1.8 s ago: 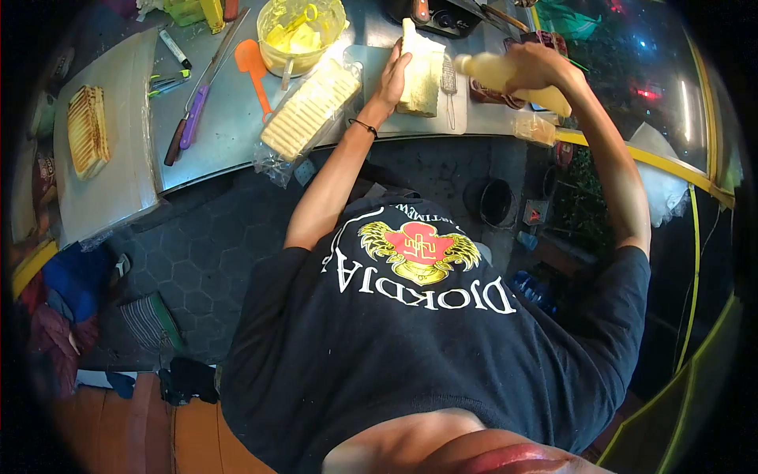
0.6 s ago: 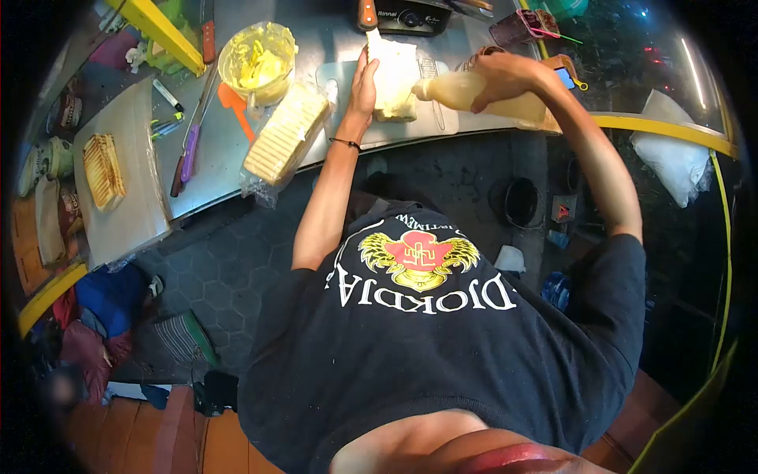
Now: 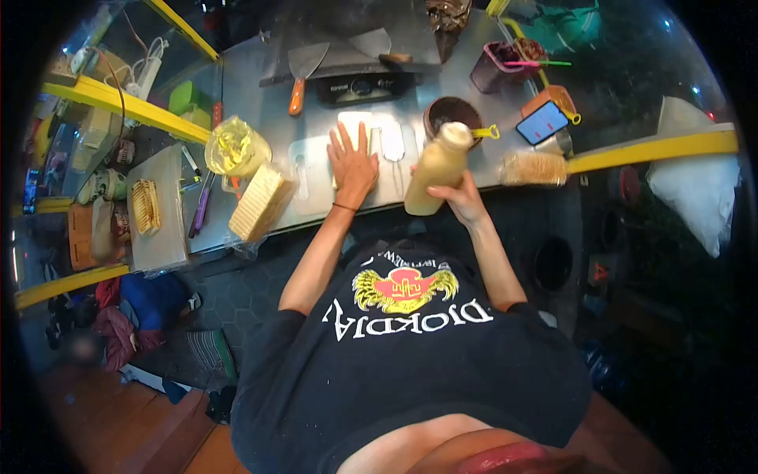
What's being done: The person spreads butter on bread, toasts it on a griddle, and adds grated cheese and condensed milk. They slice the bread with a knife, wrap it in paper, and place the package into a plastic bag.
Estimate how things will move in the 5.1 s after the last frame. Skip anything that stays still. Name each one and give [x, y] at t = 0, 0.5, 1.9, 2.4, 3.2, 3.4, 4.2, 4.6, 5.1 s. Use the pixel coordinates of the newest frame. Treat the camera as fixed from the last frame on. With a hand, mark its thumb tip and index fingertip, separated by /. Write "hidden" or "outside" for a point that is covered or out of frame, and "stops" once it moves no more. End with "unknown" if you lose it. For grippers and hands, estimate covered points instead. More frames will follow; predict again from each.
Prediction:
untoasted white bread loaf: [354, 140] [340, 144] [335, 152] [324, 154] stops
condensed milk squeeze bottle: [437, 169] [521, 118] [501, 115] stops
yellow plastic butter spoon: [229, 147] [229, 147] [229, 147] [229, 147] [212, 160] [206, 157] [230, 154] [334, 141] [351, 147]
left hand: [375, 153]/[362, 120] [368, 145]/[347, 115] [306, 145]/[306, 140] [291, 181]/[280, 161] [243, 174]/[217, 170] [243, 174]/[216, 170] [247, 175]/[220, 168] [269, 202]/[252, 188] [329, 194]/[285, 167]
right hand: [430, 191]/[427, 159] [509, 115]/[519, 104] [447, 152]/[445, 135] [303, 131]/[302, 123] [203, 162]/[204, 149] [198, 165]/[203, 156] [222, 146]/[231, 147] [343, 142]/[344, 142] [378, 161]/[370, 151]

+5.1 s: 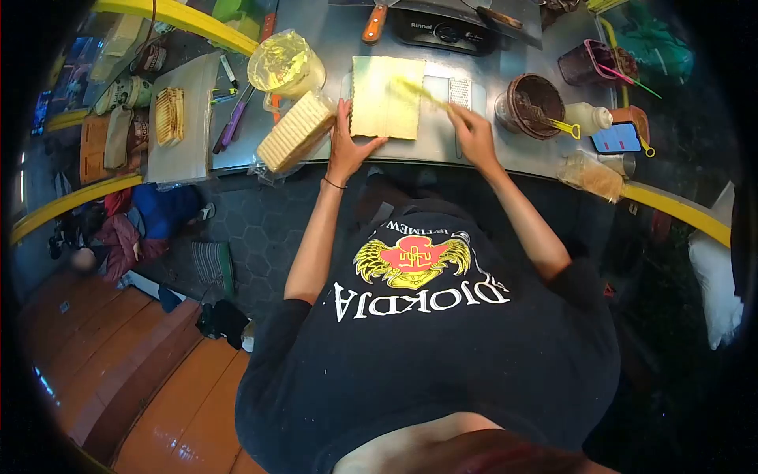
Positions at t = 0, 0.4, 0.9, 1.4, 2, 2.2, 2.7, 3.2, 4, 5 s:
yellow plastic butter spoon: [420, 92] [433, 78] [413, 123] [421, 73] [410, 122] [419, 99] [427, 88] [396, 73] [385, 89] [384, 140]
left hand: [385, 136]/[341, 96] [384, 136]/[343, 95] [381, 134]/[338, 97] [381, 134]/[341, 97] [381, 135]/[342, 100] [383, 137]/[346, 99] [369, 135]/[342, 102] [361, 134]/[345, 107] stops
right hand: [449, 116]/[442, 103] [462, 100]/[455, 85] [444, 130]/[438, 119] [448, 94]/[449, 83] [449, 150]/[438, 133] [452, 123]/[451, 109] [450, 102]/[443, 96] [423, 82]/[416, 76] [413, 96]/[408, 90] [418, 154]/[407, 137]

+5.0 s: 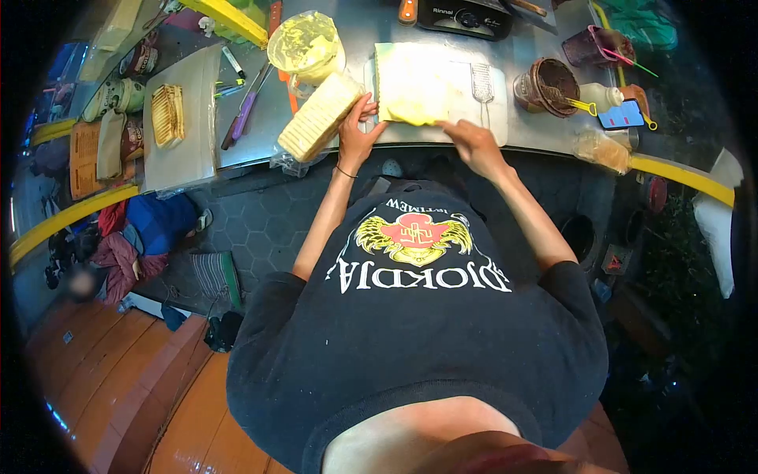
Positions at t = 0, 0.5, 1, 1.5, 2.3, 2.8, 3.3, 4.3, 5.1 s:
untoasted white bread loaf: [411, 83] [412, 82] [412, 82] [419, 89] [447, 92] [459, 6] outside stops
yellow plastic butter spoon: [424, 120] [423, 64] [448, 63] hidden hidden hidden hidden hidden [315, 50]
purple-handled bread knife: [250, 98] [250, 98] [250, 98] [250, 98] [250, 98] [250, 98] [250, 98] [249, 98] [123, 142]
dark-handled carving fork: [235, 124] [235, 124] [235, 124] [235, 124] hidden hidden hidden [225, 143] [140, 184]
left hand: [386, 120]/[370, 91] [385, 119]/[369, 88] [385, 120]/[369, 89] [383, 84]/[379, 84] [401, 75]/[427, 69] outside outside [249, 121]/[232, 118] [159, 184]/[160, 171]
right hand: [457, 134]/[446, 116] [452, 80]/[445, 77] [469, 64]/[466, 71] [397, 38]/[392, 28] [503, 72]/[471, 72] [537, 6]/[548, 2] [597, 66]/[600, 53] [339, 174]/[325, 172] [138, 157]/[140, 152]

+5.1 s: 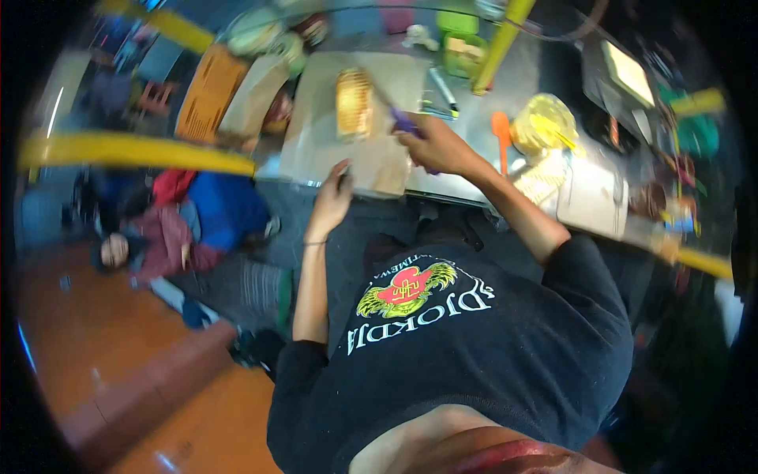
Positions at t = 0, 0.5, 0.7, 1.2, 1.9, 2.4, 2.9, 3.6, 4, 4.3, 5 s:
purple-handled bread knife: [388, 104] [249, 173] [455, 262] [550, 357] [559, 278] [522, 202] [390, 160] [378, 120] [350, 129] [360, 108] [357, 125]
dark-handled carving fork: [345, 166] [326, 159] [317, 158] [330, 447] outside [416, 219] [338, 137] [311, 117] [323, 82] [327, 89] [324, 91]
toasted ridged bread loaf: [353, 103] [353, 103] [353, 103] [353, 103] [353, 103] [353, 103] [353, 103] [353, 103] [342, 84] [346, 85] [336, 87]
left hand: [355, 178]/[352, 162] [319, 165]/[325, 167] [293, 175]/[309, 176] [171, 350]/[275, 381] [283, 317]/[340, 283] [353, 203]/[377, 208] [332, 146]/[334, 138] [308, 131]/[313, 120] [312, 98]/[322, 89] [317, 101]/[326, 97] [317, 101]/[325, 99]
right hand: [400, 135]/[391, 130] [274, 297]/[264, 276] [433, 305]/[430, 288] [517, 364]/[522, 363] [522, 284]/[526, 278] [491, 225]/[471, 213] [391, 179]/[389, 180] [371, 155]/[380, 137] [338, 163]/[348, 143] [348, 136]/[356, 119] [350, 161]/[355, 143]

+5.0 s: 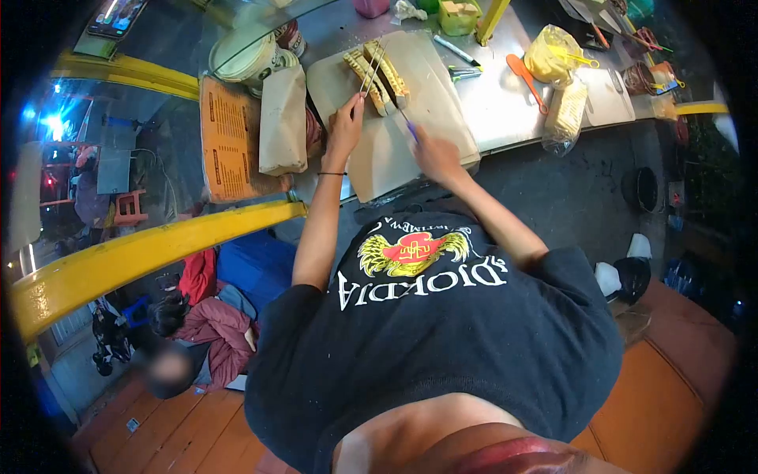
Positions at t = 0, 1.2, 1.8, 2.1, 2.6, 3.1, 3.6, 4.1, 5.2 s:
purple-handled bread knife: [400, 113] [399, 113] [421, 139] [443, 71] [442, 89] [462, 116] [424, 87] [400, 73] [393, 72]
dark-handled carving fork: [365, 87] [369, 94] [360, 133] [366, 128] [303, 105] [372, 14] [376, 25] [370, 25] [360, 31]
toasted ridged bread loaf: [377, 77] [386, 77] [390, 58] [399, 46] [399, 46] [399, 46] [388, 55] [388, 58] [384, 62]
left hand: [361, 99]/[363, 96] [378, 115]/[368, 94] [368, 140]/[360, 128] [372, 134]/[362, 123] [318, 94]/[312, 87] outside/[382, 17] [391, 9]/[387, 28] [388, 8]/[386, 29] [376, 15]/[374, 33]
right hand: [422, 148]/[418, 128] [415, 140]/[410, 121] [455, 175]/[444, 154] [462, 103]/[456, 89] [463, 116]/[457, 104] [488, 156]/[480, 130] [438, 111]/[430, 89] [415, 101]/[411, 86] [408, 101]/[407, 87]

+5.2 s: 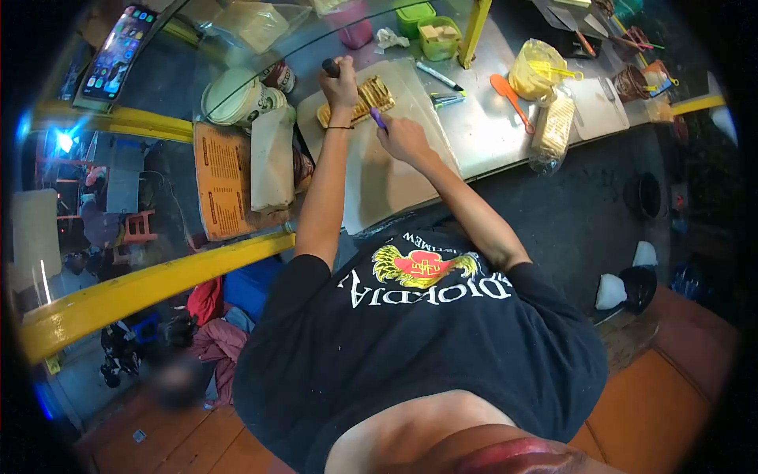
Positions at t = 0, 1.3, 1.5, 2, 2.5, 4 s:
purple-handled bread knife: [372, 108] [399, 161] [381, 145] [353, 121] [375, 154] [350, 139]
dark-handled carving fork: [334, 72] [302, 81] [323, 79] [321, 85] [304, 89] [301, 92]
left hand: [348, 54]/[348, 73] [323, 57]/[319, 75] [334, 64]/[334, 80] [332, 67]/[334, 85] [318, 67]/[318, 88] [313, 75]/[311, 94]
right hand: [387, 136]/[387, 121] [421, 195]/[418, 173] [401, 178]/[397, 155] [367, 146]/[364, 130] [400, 192]/[397, 171] [368, 162]/[363, 147]

